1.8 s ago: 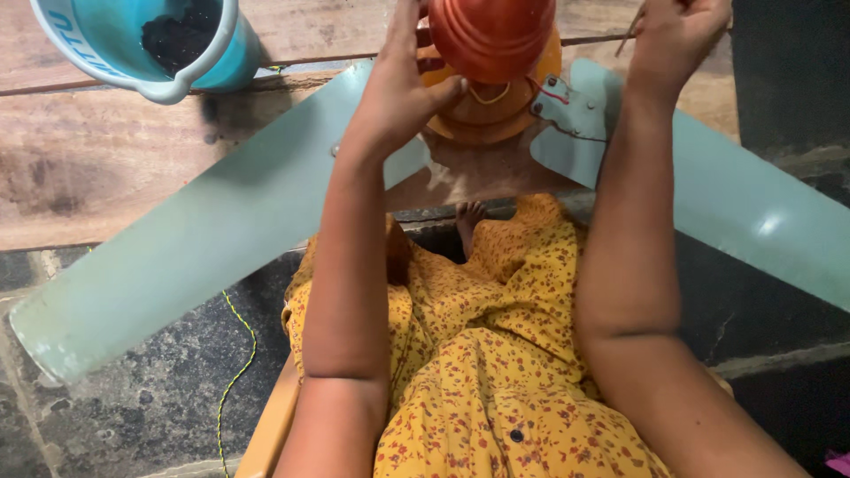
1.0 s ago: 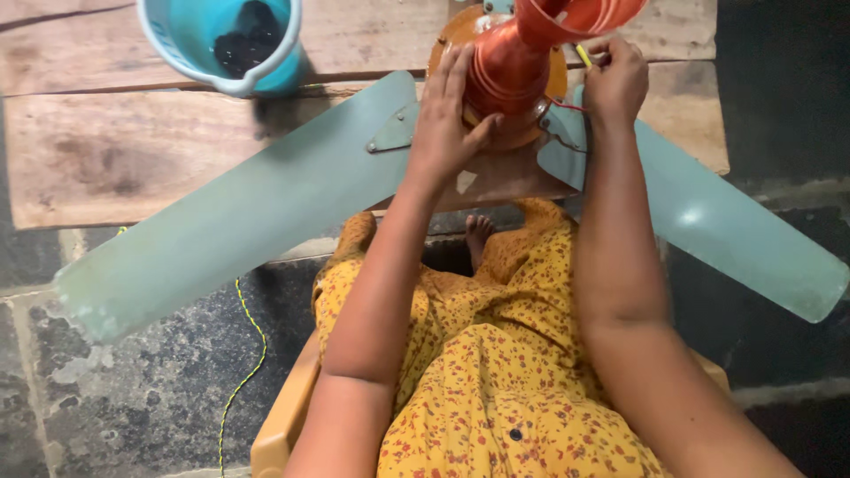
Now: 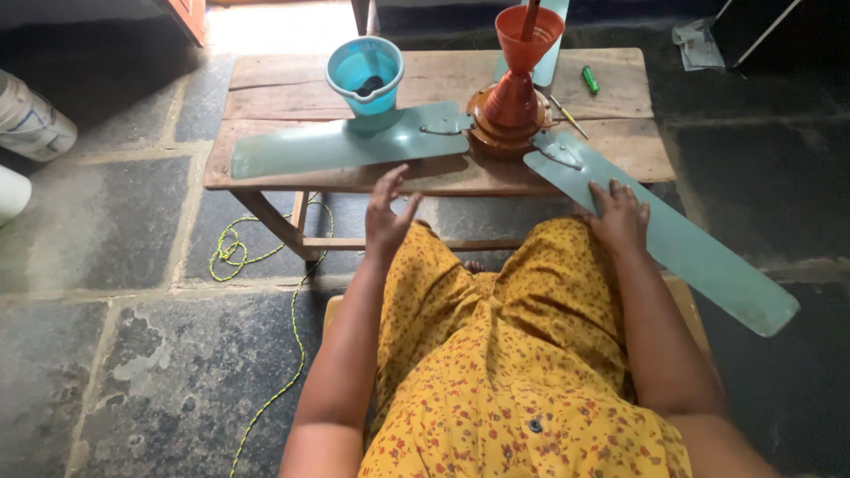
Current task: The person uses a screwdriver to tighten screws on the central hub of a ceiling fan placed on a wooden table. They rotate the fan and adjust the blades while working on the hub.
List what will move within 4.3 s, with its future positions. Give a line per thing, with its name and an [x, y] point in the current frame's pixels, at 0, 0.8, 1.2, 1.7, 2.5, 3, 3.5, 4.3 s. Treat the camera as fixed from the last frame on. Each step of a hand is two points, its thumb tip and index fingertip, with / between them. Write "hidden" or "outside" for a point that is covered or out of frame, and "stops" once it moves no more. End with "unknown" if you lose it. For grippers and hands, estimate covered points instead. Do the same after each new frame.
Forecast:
orange ceiling fan with pale blue blades: [509, 117] [503, 115] [497, 113] [497, 117] [495, 134] [500, 131] [469, 121] [455, 127]
yellow-handled screwdriver: [567, 116] [567, 116] [567, 116] [567, 116] [567, 116] [568, 122] [578, 75] [442, 121]
left hand: [420, 194]/[405, 164] [419, 199]/[407, 168] [393, 165]/[348, 127] [368, 155]/[348, 164] [367, 177]/[351, 182] [375, 176]/[364, 171] [413, 207]/[397, 154] [413, 208]/[393, 155]
right hand: [580, 212]/[591, 177] [620, 222]/[622, 190] [603, 222]/[627, 183] [611, 182]/[615, 153] [594, 184]/[600, 160] [572, 131]/[579, 124] [589, 73]/[600, 60] [456, 120]/[455, 113]

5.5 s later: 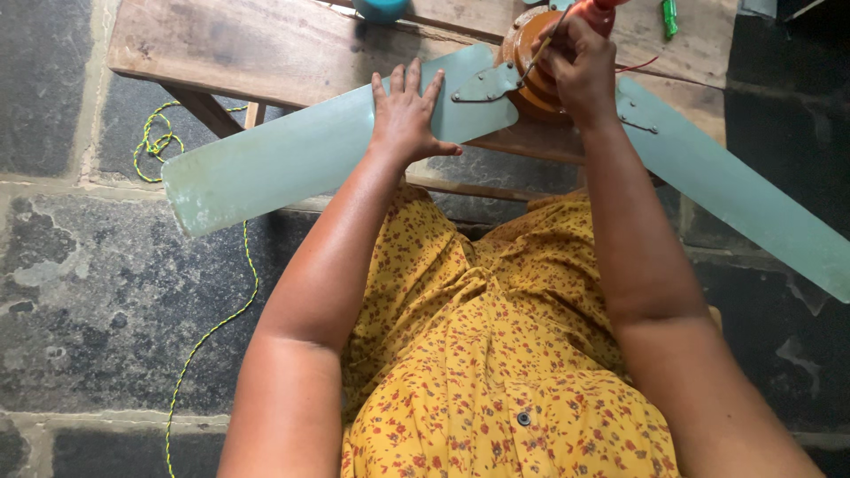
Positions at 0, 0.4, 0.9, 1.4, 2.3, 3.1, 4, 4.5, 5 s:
yellow-handled screwdriver: [542, 48] [537, 47] [535, 47] [536, 47] [544, 43] [551, 36] stops
right hand: [543, 44]/[543, 39] [539, 39]/[540, 33] [537, 40]/[536, 35] [539, 40]/[537, 33] [521, 45]/[521, 27] [532, 44]/[534, 23] [532, 45]/[539, 45] [538, 48]/[551, 14] [535, 47]/[531, 41]

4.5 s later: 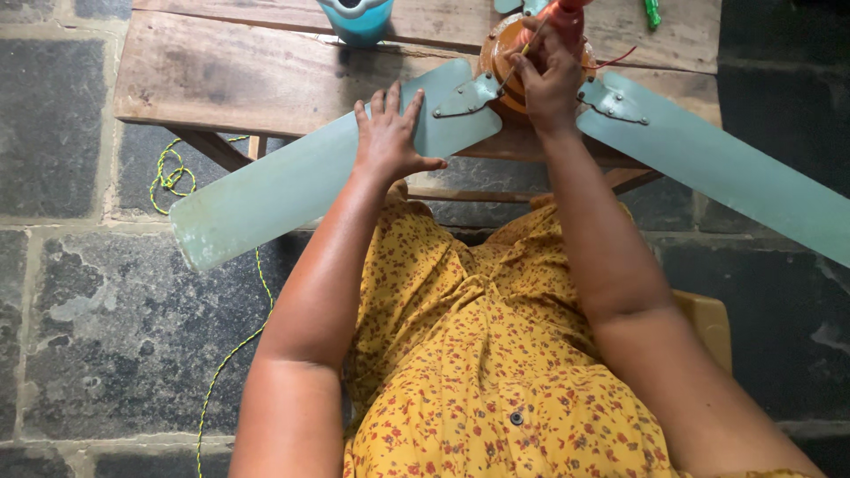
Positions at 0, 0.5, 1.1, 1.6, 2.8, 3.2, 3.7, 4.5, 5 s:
orange ceiling fan with pale blue blades: [535, 66] [537, 66] [536, 67] [534, 67] [533, 68] [533, 72] [533, 73] [538, 81] [547, 87]
yellow-handled screwdriver: [525, 50] [517, 51] [522, 53] [512, 48] [506, 56] [504, 53] [443, 92] [541, 52] [527, 75]
left hand: [442, 172]/[418, 89] [443, 172]/[420, 89] [442, 173]/[419, 90] [440, 173]/[418, 90] [439, 173]/[416, 89] [439, 175]/[416, 91] [436, 177]/[414, 93] [437, 179]/[413, 101] [463, 121]/[465, 104]
right hand: [514, 56]/[524, 22] [512, 55]/[507, 50] [505, 52]/[524, 58] [505, 56]/[499, 37] [497, 63]/[506, 65] [501, 68]/[491, 45] [472, 102]/[470, 88] [524, 71]/[527, 56] [511, 88]/[528, 67]

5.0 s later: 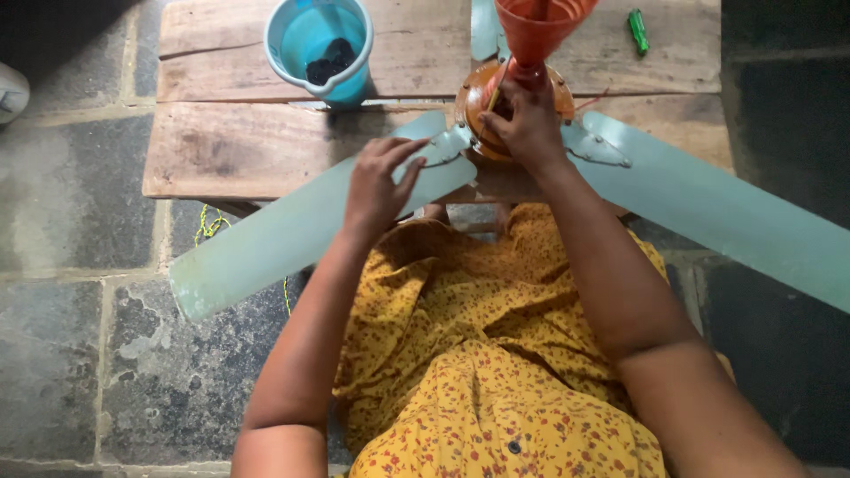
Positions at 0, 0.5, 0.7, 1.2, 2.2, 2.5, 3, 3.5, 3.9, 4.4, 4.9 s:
yellow-handled screwdriver: [494, 97] [479, 106] [479, 110] [481, 112] [475, 119] [478, 117] [473, 117] [473, 118] [479, 117] [471, 113] [456, 109]
left hand: [423, 160]/[424, 142] [477, 101]/[484, 78] [477, 107]/[482, 86] [477, 110]/[479, 94] [486, 118]/[479, 111] [477, 121]/[485, 107] [478, 115]/[469, 108] [481, 119]/[473, 116] [476, 118]/[474, 112] [474, 117]/[473, 107] [459, 105]/[453, 105]
right hand: [479, 113]/[494, 88] [468, 126]/[477, 103] [474, 129]/[478, 108] [475, 137]/[480, 116] [475, 137]/[473, 129] [475, 140]/[468, 123] [471, 136]/[473, 127] [466, 133]/[474, 124] [472, 138]/[470, 127] [469, 131]/[464, 112] [470, 155]/[471, 145]

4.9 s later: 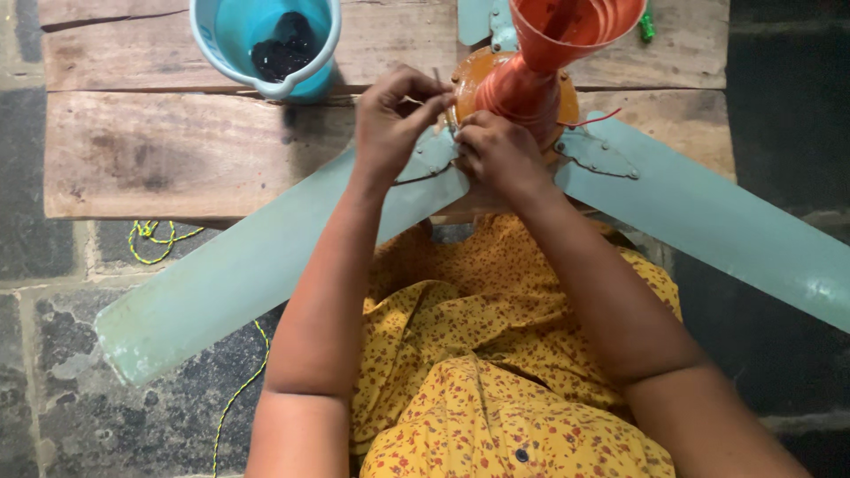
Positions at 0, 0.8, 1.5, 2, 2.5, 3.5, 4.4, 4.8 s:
yellow-handled screwdriver: [445, 104] [445, 103] [446, 104] [445, 103] [445, 102] [456, 105] [460, 91] [462, 89]
left hand: [448, 98]/[441, 99] [447, 95]/[432, 99] [448, 97]/[433, 101] [448, 94]/[434, 100] [450, 96]/[434, 101] [467, 99]/[458, 95] [407, 127]/[391, 120] [408, 129]/[392, 120]
right hand: [459, 151]/[459, 139] [673, 111]/[677, 107] [657, 114]/[666, 103] [653, 117]/[661, 108] [654, 111]/[659, 105] [452, 110]/[460, 104] [453, 102]/[453, 86] [454, 97]/[456, 84]

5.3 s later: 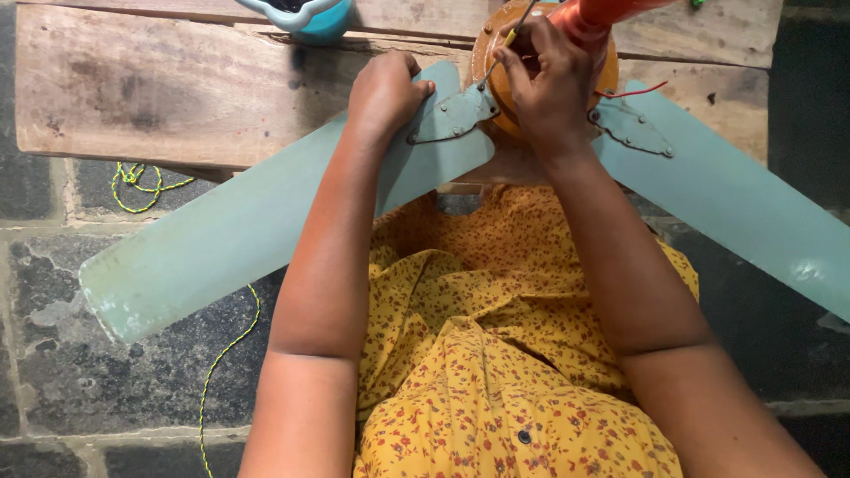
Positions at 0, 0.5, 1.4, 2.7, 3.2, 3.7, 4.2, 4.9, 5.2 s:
yellow-handled screwdriver: [510, 37] [512, 37] [512, 37] [496, 42] [494, 38] [494, 42] [491, 45] [502, 40] [501, 42]
left hand: [432, 86]/[414, 75] [434, 87]/[415, 76] [432, 88]/[415, 77] [497, 29]/[501, 9] [498, 33]/[504, 13] [501, 35]/[500, 23] [500, 40]/[504, 29] [453, 86]/[440, 33] [451, 119]/[426, 65]
right hand: [496, 47]/[508, 37] [502, 43]/[515, 39] [499, 44]/[512, 38] [476, 61]/[497, 52] [484, 52]/[497, 51] [481, 59]/[489, 32] [481, 58]/[487, 45] [487, 49]/[495, 39] [485, 52]/[481, 38]

